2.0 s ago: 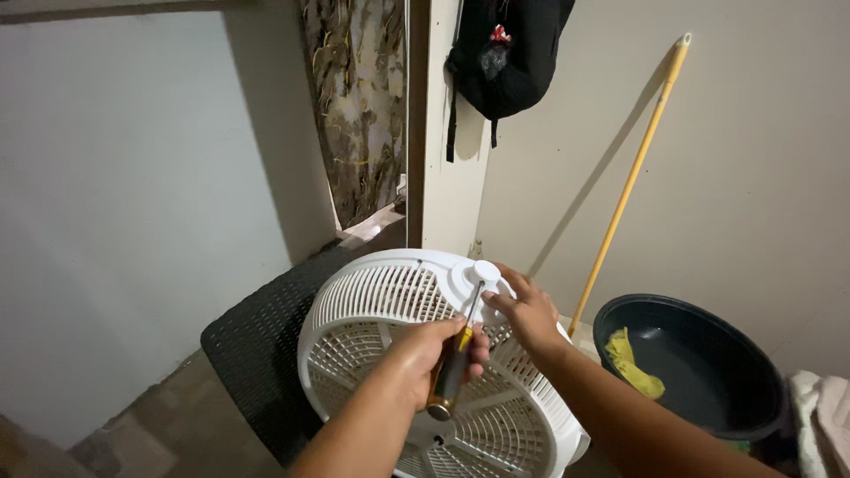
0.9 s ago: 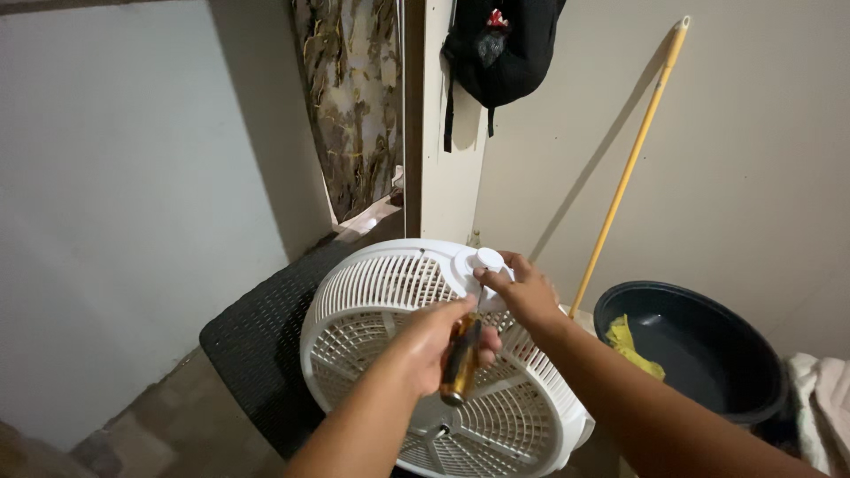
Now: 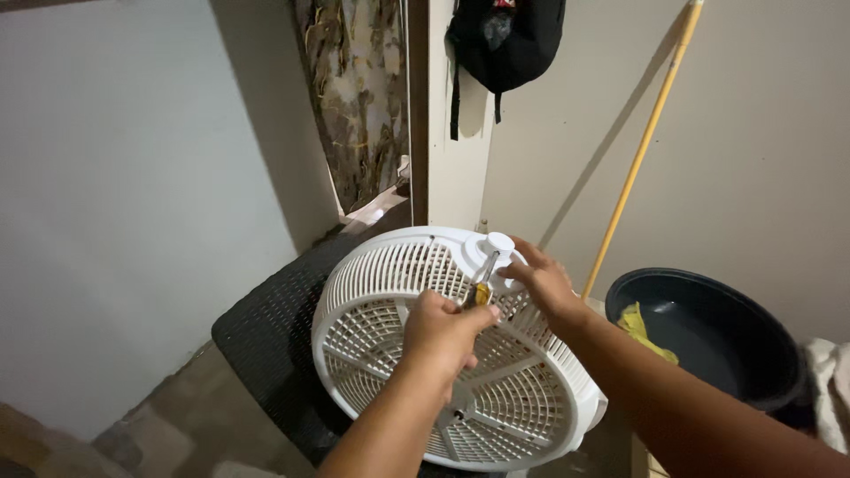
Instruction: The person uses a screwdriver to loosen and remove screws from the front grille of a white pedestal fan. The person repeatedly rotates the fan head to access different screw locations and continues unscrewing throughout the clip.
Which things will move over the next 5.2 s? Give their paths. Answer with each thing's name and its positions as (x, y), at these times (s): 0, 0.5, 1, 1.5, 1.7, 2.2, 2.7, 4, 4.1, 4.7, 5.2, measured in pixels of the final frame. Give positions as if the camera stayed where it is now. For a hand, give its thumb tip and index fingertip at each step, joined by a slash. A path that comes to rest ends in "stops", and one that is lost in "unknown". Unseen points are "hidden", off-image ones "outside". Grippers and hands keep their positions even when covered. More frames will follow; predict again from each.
black and yellow screwdriver: (478, 297) (470, 300) (483, 311) (484, 316) (485, 319) (488, 321) (481, 323) (492, 334) (493, 319) (491, 316) (482, 304)
left hand: (491, 305)/(465, 313) (484, 310)/(454, 310) (494, 292)/(482, 320) (479, 293)/(505, 313) (509, 300)/(492, 319) (483, 293)/(494, 314) (480, 292)/(500, 304) (504, 306)/(490, 302) (514, 353)/(474, 317) (512, 340)/(475, 321) (463, 294)/(484, 310)
right hand: (502, 271)/(505, 240) (500, 273)/(502, 241) (501, 272)/(505, 239) (501, 274)/(506, 244) (502, 271)/(504, 242) (501, 274)/(504, 246) (499, 276)/(502, 245) (496, 259)/(492, 263) (495, 256)/(492, 260) (490, 258)/(493, 265) (508, 274)/(504, 262)

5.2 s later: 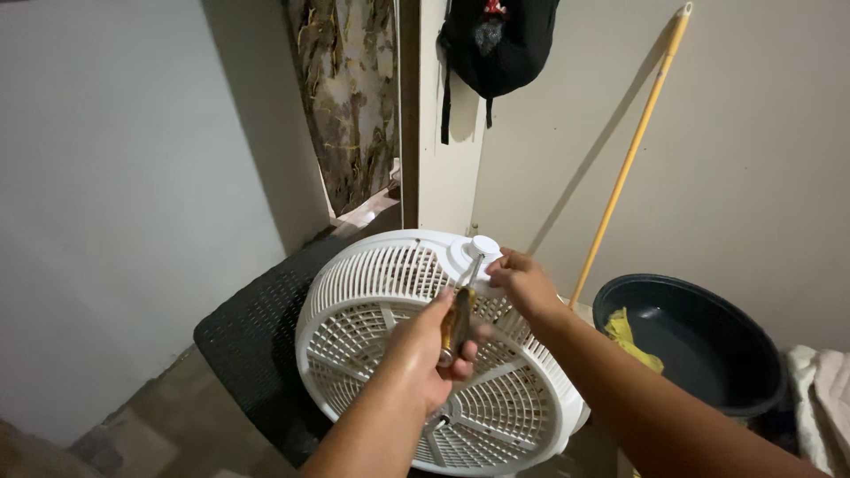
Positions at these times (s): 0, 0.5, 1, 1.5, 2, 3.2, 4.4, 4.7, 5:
black and yellow screwdriver: (462, 308) (458, 322) (443, 328) (436, 290) (447, 281) (450, 273) (459, 273) (440, 256) (419, 302)
white plastic fan: (440, 356) (444, 356) (447, 353) (422, 357) (417, 354) (435, 360) (434, 355) (436, 362) (441, 359)
left hand: (444, 298)/(464, 315) (453, 325)/(457, 335) (443, 341)/(442, 350) (465, 297)/(466, 290) (470, 303)/(442, 286) (464, 303)/(438, 279) (472, 296)/(439, 279) (454, 271)/(435, 282) (427, 319)/(409, 303)
right hand: (492, 279)/(489, 267) (495, 281)/(495, 266) (490, 272)/(489, 237) (472, 293)/(457, 258) (468, 306)/(451, 270) (465, 306)/(451, 270) (463, 300)/(452, 272) (450, 303)/(451, 268) (472, 290)/(466, 262)

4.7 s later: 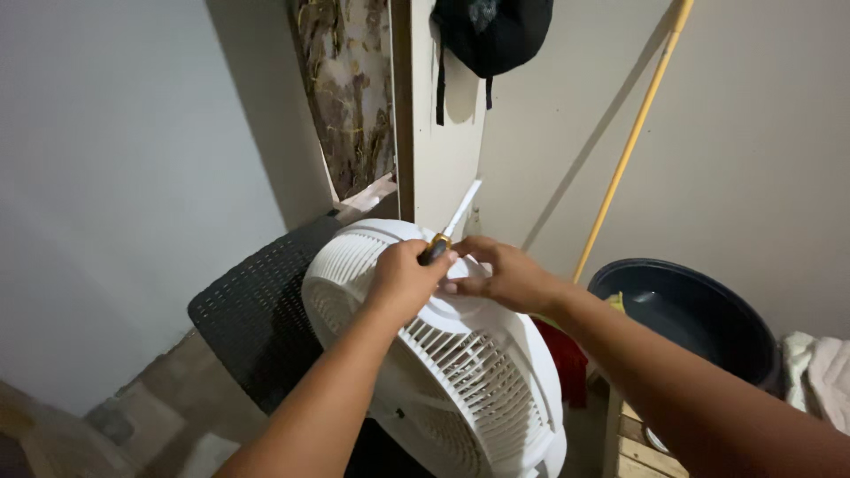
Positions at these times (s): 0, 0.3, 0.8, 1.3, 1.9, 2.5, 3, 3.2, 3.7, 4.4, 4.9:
black and yellow screwdriver: (441, 242) (418, 289) (425, 329) (423, 331) (419, 311) (420, 304) (419, 304) (420, 317) (425, 324) (429, 322) (426, 313)
left hand: (455, 257)/(435, 269) (426, 307)/(407, 291) (429, 349)/(412, 339) (429, 349)/(412, 340) (420, 336)/(396, 318) (427, 306)/(403, 318) (430, 321)/(398, 313) (435, 306)/(418, 320) (439, 298)/(434, 325) (433, 293)/(441, 321) (438, 288)/(445, 304)
right hand: (451, 290)/(452, 254) (474, 277)/(468, 248) (480, 275)/(476, 246) (478, 278)/(470, 245) (478, 278)/(469, 245) (478, 277)/(469, 244) (476, 277)/(467, 243) (479, 277)/(471, 245) (477, 278)/(467, 245) (476, 276)/(472, 247) (465, 281)/(465, 247)

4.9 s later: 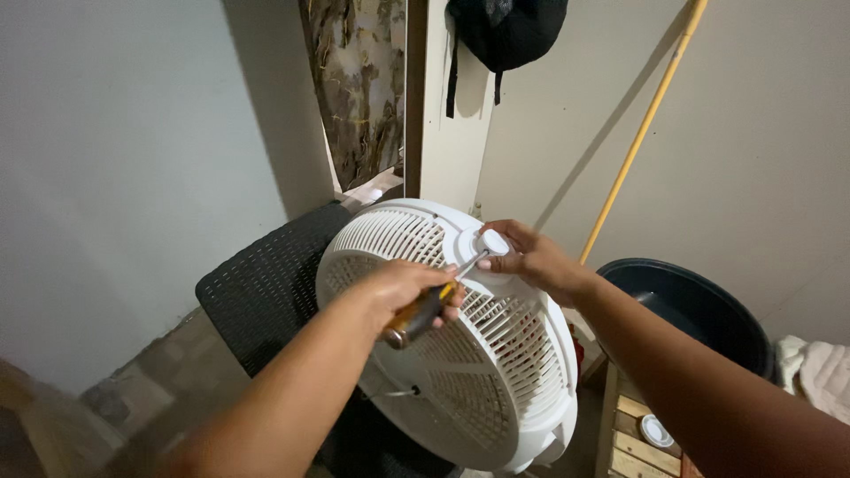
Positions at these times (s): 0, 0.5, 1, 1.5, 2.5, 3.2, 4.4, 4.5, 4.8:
left hand: (451, 273)/(457, 289) (451, 260)/(463, 277) (443, 305)/(425, 309) (457, 310)/(423, 307) (428, 274)/(428, 301) (462, 297)/(425, 306) (450, 299)/(430, 308) (453, 288)/(457, 310) (469, 304)/(446, 311)
right hand: (479, 266)/(478, 234) (476, 267)/(472, 259) (481, 269)/(477, 261) (481, 270)/(473, 257) (476, 267)/(487, 231) stops

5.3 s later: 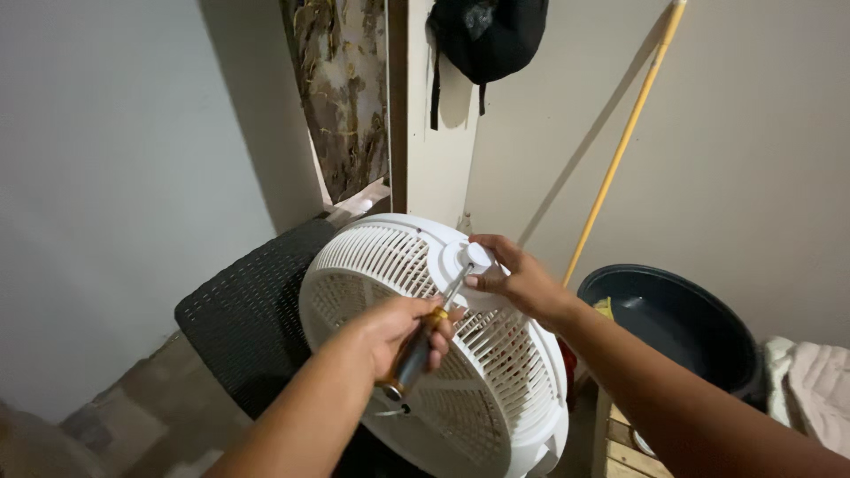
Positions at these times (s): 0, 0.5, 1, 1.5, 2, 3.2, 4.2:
black and yellow screwdriver: (429, 328) (435, 318) (434, 304) (426, 301) (421, 304) (425, 306) (428, 305)
left hand: (438, 300)/(460, 318) (456, 287)/(445, 305) (429, 343)/(410, 313) (421, 290)/(397, 315) (400, 283)/(403, 312) (420, 293)/(421, 315) (446, 314)/(411, 300)
right hand: (464, 281)/(468, 241) (468, 280)/(462, 275) (482, 282)/(465, 240) (485, 283)/(480, 239) stops

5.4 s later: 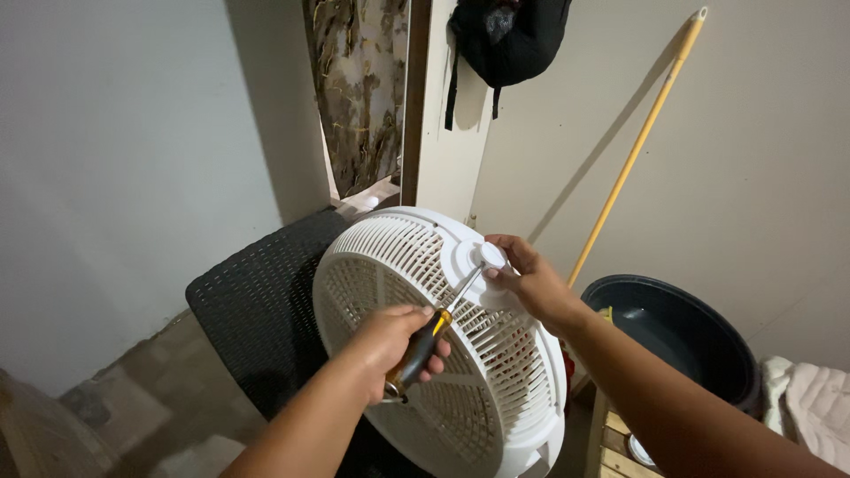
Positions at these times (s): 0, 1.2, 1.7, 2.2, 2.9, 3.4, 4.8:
black and yellow screwdriver: (436, 328) (418, 298) (432, 293) (437, 292) (435, 307) (429, 310) (428, 301)
left hand: (426, 309)/(438, 328) (430, 308)/(417, 299) (441, 301)/(429, 300) (444, 301)/(430, 292) (435, 286)/(449, 301) (438, 287)/(434, 308) (432, 324)/(400, 292)
right hand: (485, 270)/(485, 246) (508, 289)/(514, 267) (516, 275)/(506, 255) (516, 270)/(493, 239) (518, 274)/(489, 242) (520, 278)/(470, 258) (522, 286)/(505, 242)

